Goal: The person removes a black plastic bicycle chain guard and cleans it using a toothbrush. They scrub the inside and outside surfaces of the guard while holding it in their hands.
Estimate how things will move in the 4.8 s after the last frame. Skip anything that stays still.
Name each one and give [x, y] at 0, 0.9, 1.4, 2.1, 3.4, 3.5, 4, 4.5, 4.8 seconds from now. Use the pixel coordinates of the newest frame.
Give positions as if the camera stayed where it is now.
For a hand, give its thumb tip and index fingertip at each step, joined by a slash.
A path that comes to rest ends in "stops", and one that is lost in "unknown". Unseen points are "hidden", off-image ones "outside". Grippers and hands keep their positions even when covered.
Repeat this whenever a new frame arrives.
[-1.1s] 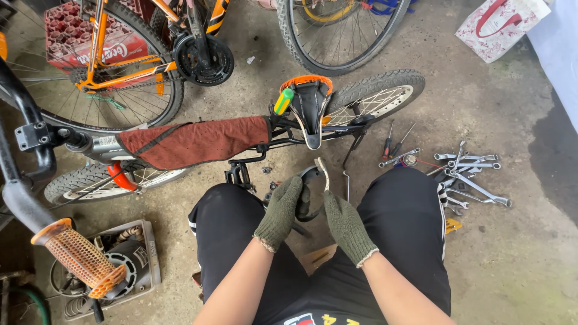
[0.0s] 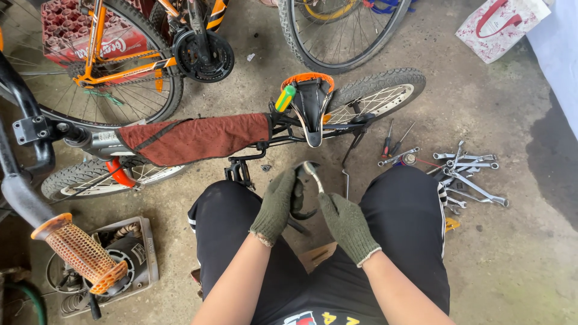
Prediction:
curved black plastic chain guard: [300, 171] [300, 170] [300, 168] [295, 168] [300, 174] [297, 172] [296, 173] [278, 161] [282, 162]
white and green toothbrush: [319, 182] [318, 182] [326, 179] [321, 179] [325, 183] [325, 182] [324, 182] [332, 176] [312, 186]
left hand: [288, 172]/[299, 181] [287, 173]/[299, 184] [288, 169]/[297, 182] [277, 169]/[285, 180] [282, 166]/[283, 190] [279, 165]/[280, 189] [277, 167]/[279, 190] [262, 159]/[270, 181] [284, 166]/[280, 173]
right hand: [321, 200]/[322, 203] [321, 199]/[325, 203] [328, 194]/[328, 206] [328, 193]/[332, 194] [332, 197]/[341, 182] [333, 195]/[342, 179] [334, 199]/[336, 189] [334, 193]/[340, 186] [311, 208]/[310, 201]

